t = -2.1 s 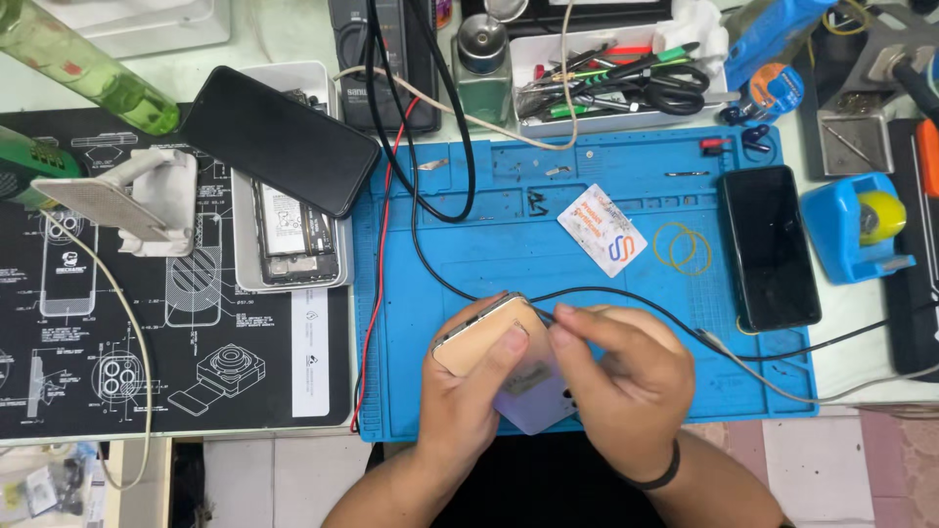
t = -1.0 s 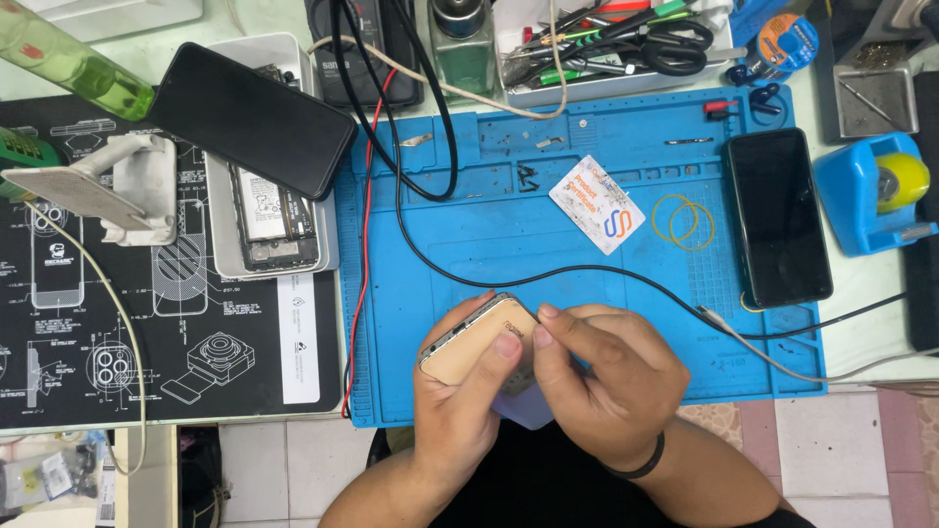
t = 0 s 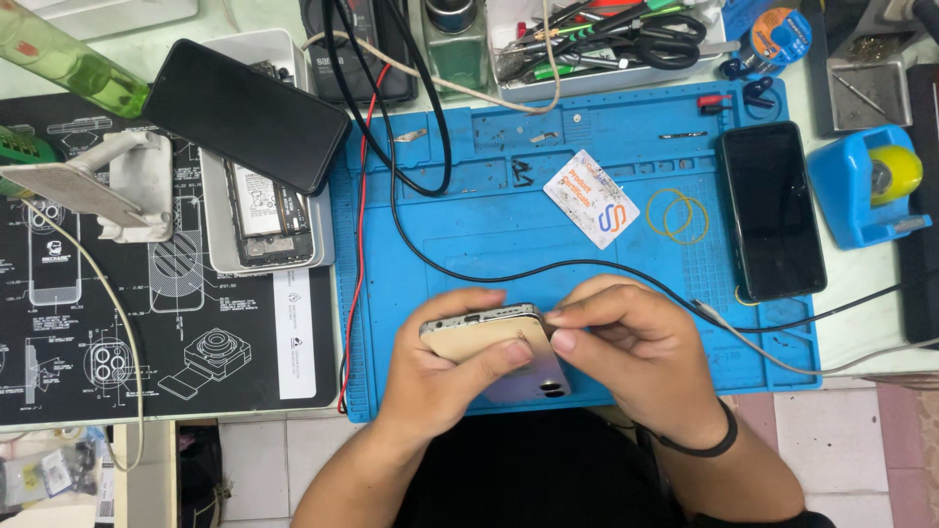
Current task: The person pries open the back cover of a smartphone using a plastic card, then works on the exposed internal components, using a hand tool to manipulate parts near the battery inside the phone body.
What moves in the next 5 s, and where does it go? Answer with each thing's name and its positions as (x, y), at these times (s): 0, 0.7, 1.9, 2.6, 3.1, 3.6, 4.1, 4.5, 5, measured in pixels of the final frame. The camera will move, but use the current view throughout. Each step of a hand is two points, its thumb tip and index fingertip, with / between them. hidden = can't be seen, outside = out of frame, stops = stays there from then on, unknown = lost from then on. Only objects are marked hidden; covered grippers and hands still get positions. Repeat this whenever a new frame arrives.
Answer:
smartphone body: (496, 355) (504, 318) (511, 330) (535, 349) (553, 360) (560, 380) (562, 372) (558, 361) (558, 363)
iridescent phone back cover: (499, 362) (504, 335) (514, 344) hidden hidden hidden (553, 389) (555, 369) (556, 370)
white printed plastic card: (591, 199) (591, 199) (591, 199) (633, 236) (641, 400) (599, 416) (764, 406) (678, 379) (662, 378)
left hand: (513, 352)/(499, 299) (524, 339)/(525, 312) (503, 345)/(497, 320) (557, 369)/(529, 351) (588, 393)/(571, 373) (598, 405)/(585, 390) (603, 393)/(521, 343) (611, 387)/(524, 333) (627, 385)/(534, 332)
right hand: (561, 343)/(558, 320) (551, 326)/(561, 307) unknown

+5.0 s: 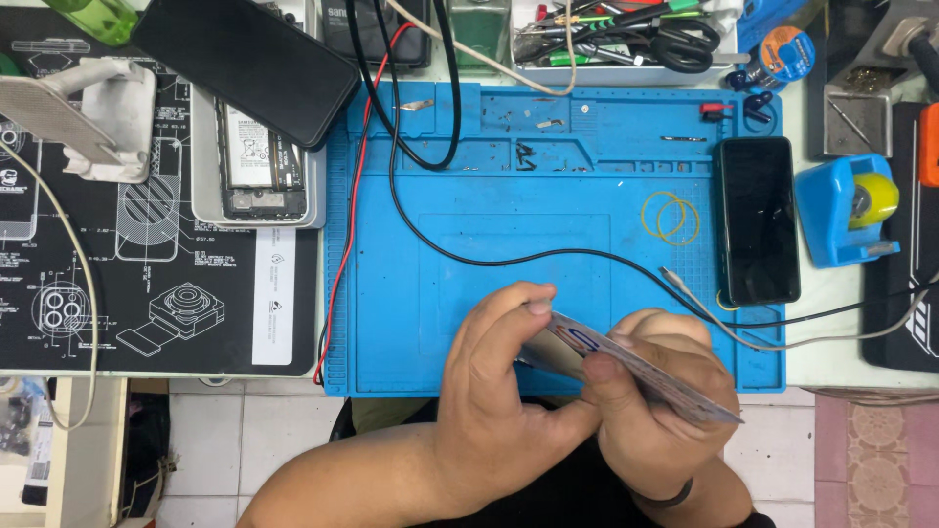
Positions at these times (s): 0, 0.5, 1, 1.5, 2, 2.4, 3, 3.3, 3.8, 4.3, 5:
smartphone body: (546, 343) (567, 324) (583, 325) (578, 321) (580, 330) (581, 333) (565, 372) (525, 364) (511, 339) (515, 355) (496, 385)
iridescent phone back cover: (543, 349) (564, 328) (580, 328) (575, 324) (577, 333) (578, 334) (562, 368) (528, 347) (513, 327) (511, 336) (501, 350)
white printed plastic card: (643, 367) (678, 336) (695, 329) (678, 312) (685, 305) (699, 294) (695, 312) (653, 341) (654, 379) (634, 398) (593, 464)
left hand: (608, 372)/(529, 307) (599, 360)/(538, 258) (612, 367)/(569, 262) (613, 362)/(564, 258) (625, 372)/(569, 257) (620, 378)/(573, 269) (553, 423)/(596, 300) (499, 390)/(532, 330) (530, 378)/(514, 343) (557, 386)/(518, 359) (534, 418)/(506, 385)
right hand: (589, 356)/(626, 341) (639, 342)/(662, 338) (659, 330)/(679, 330) (644, 315)/(667, 321) (654, 314)/(671, 314) (672, 303)/(698, 276) (632, 385)/(627, 276) (583, 360)/(598, 327) (574, 354)/(590, 333) (565, 385)/(583, 351) (553, 441)/(565, 391)

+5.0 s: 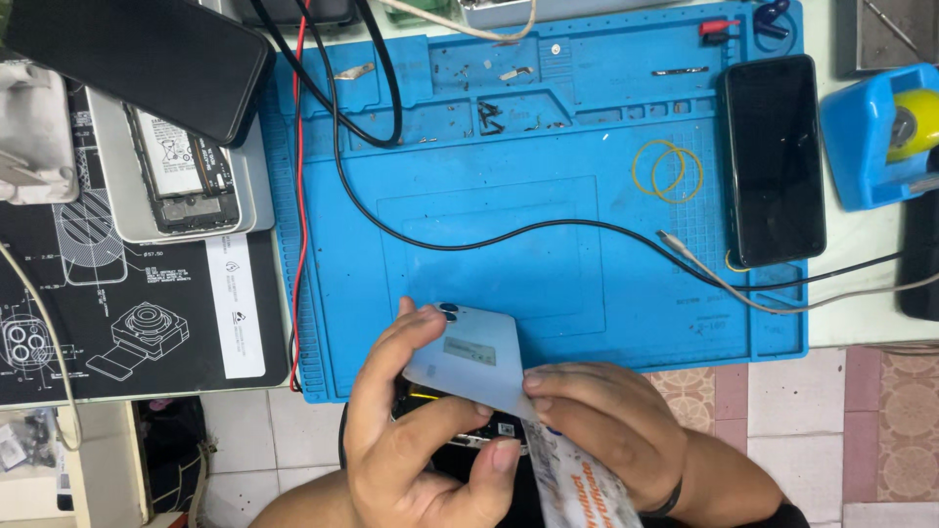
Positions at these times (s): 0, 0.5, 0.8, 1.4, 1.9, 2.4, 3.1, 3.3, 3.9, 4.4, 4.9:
smartphone body: (462, 403) (461, 399) (459, 404) (447, 378) (433, 382) (475, 389) (455, 413) (453, 411) stops
iridescent phone back cover: (469, 358) (468, 371) (464, 382) (463, 356) (448, 357) (494, 341) (463, 387) (462, 387) (464, 378) (459, 387) (465, 376)
white printed plastic card: (578, 481) (568, 481) (553, 481) (537, 446) (515, 431) (587, 401) (551, 480) (542, 484) (540, 433) stops
left hand: (507, 437)/(473, 402) (500, 488)/(452, 409) (476, 510)/(456, 411) (413, 367)/(437, 337) (489, 444)/(437, 346) (527, 435)/(484, 384) outside/(460, 391) (508, 527)/(456, 394) (504, 518)/(461, 381) (459, 418)/(449, 380) (468, 436)/(456, 369)
right hand: (538, 450)/(546, 397) (532, 451)/(543, 399) (535, 422)/(539, 406) (529, 421)/(529, 386) (514, 418)/(515, 380) (560, 388)/(551, 353) (526, 435)/(530, 391) (530, 433)/(527, 400) (525, 391)/(521, 359) (523, 388)/(523, 359) (521, 382)/(520, 352)

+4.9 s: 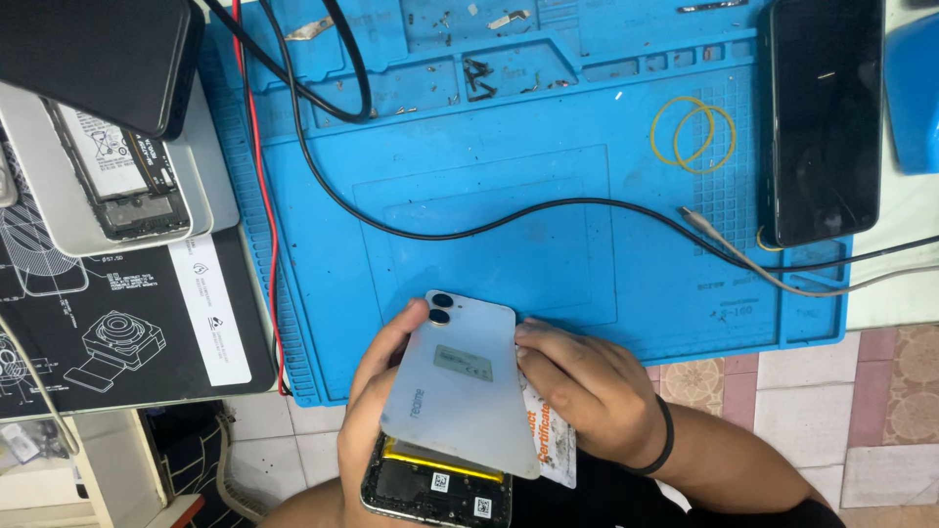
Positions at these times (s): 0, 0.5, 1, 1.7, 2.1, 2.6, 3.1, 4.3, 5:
smartphone body: (450, 418) (453, 422) (453, 415) (449, 417) (447, 420) (445, 417) (453, 411) (363, 414) (354, 393)
iridescent phone back cover: (462, 381) (472, 357) (475, 349) (471, 352) (472, 343) (469, 334) (469, 314) (367, 390) (354, 378)
white printed plastic card: (549, 433) (559, 416) (556, 421) (550, 391) (549, 381) (551, 377) (545, 359) (493, 406) (513, 422)
left hand: (466, 456)/(452, 376) outside/(424, 334) outside/(441, 336) outside/(440, 331) outside/(415, 324) outside/(425, 331) outside/(420, 323) (282, 498)/(356, 353) (382, 413)/(352, 321)
right hand: (524, 380)/(523, 350) (522, 388)/(530, 345) (523, 382)/(529, 346) (522, 362)/(523, 331) (510, 361)/(521, 320) (522, 363)/(524, 324) (532, 355)/(524, 321) (503, 373)/(495, 346) (508, 378)/(505, 353)

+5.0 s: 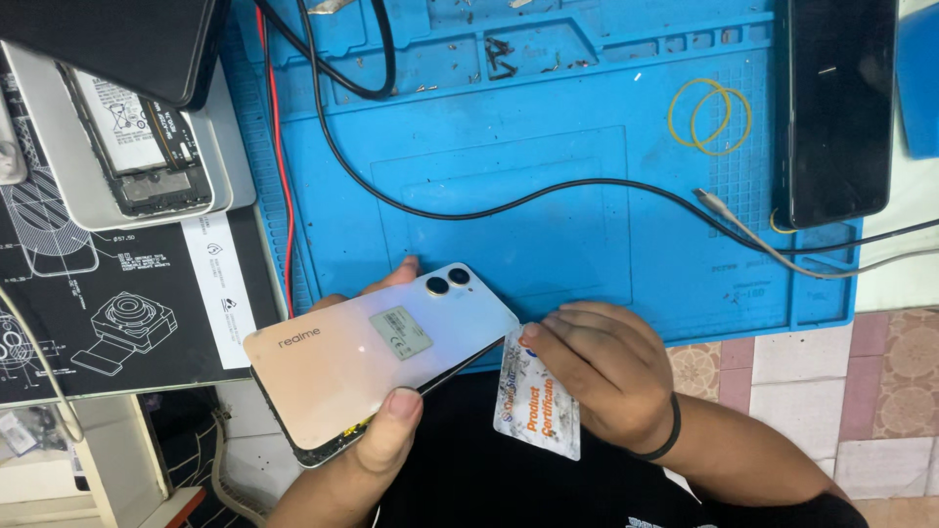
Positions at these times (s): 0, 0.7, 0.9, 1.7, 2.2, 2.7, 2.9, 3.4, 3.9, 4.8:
smartphone body: (381, 367) (396, 382) (391, 380) (381, 369) (371, 360) (373, 334) (374, 329) (375, 334) (377, 330) (374, 315)
iridescent phone back cover: (381, 352) (398, 361) (393, 357) (378, 349) (368, 327) (372, 295) (370, 291) (374, 294) (376, 290) (375, 271)
white printed plastic card: (537, 396) (544, 383) (546, 382) (541, 381) (549, 364) (552, 363) (551, 355) (553, 357) (551, 319) (565, 350)
left hand: (411, 385)/(376, 298) (468, 389)/(406, 301) (455, 384)/(388, 302) (422, 375)/(385, 296) (366, 360)/(359, 274) (339, 313)/(401, 268) (347, 308)/(401, 267) (384, 312)/(404, 267) (434, 325)/(352, 250) (430, 306)/(374, 253)
right hand: (530, 354)/(529, 327) (539, 342)/(537, 318) (537, 342)/(535, 316) (525, 338)/(520, 306) (514, 328)/(508, 294) (516, 337)/(511, 291) (516, 330)/(507, 288) (510, 330)/(507, 291) (517, 312)/(515, 292) (516, 326)/(516, 290)

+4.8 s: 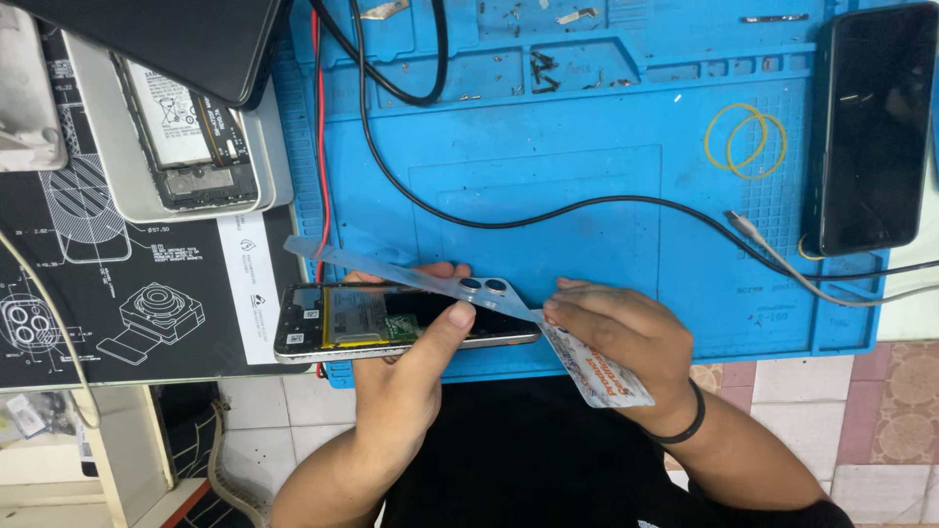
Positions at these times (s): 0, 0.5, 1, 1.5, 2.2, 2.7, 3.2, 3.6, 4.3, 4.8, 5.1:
smartphone body: (405, 321) (407, 323) (405, 340) (403, 366) (412, 334) (418, 316) (417, 320) (415, 323) (436, 327) (438, 326) (371, 370)
iridescent phone back cover: (408, 277) (411, 282) (404, 292) (398, 310) (416, 286) (427, 269) (429, 275) (427, 278) (452, 223) stops
white printed plastic card: (594, 367) (577, 361) (586, 368) (574, 383) (585, 361) (594, 353) (593, 348) (584, 351) (553, 329) (669, 252) (620, 271)
left hand: (461, 315)/(407, 259) (466, 319)/(445, 277) (455, 335)/(418, 261) (440, 362)/(379, 248) (462, 327)/(417, 259) (475, 307)/(425, 256) (475, 312)/(452, 268) (478, 315)/(457, 271) (490, 329)/(480, 285) (485, 337)/(425, 257) (368, 367)/(379, 270)
right hand: (544, 339)/(548, 305) (536, 341)/(538, 301) (539, 346)/(542, 309) (544, 340)/(541, 316) (540, 332)/(544, 301) (545, 328)/(555, 298) (545, 320)/(549, 297) (536, 328)/(549, 297) (540, 322)/(538, 291) (643, 288)/(682, 249) (559, 299)/(589, 213)

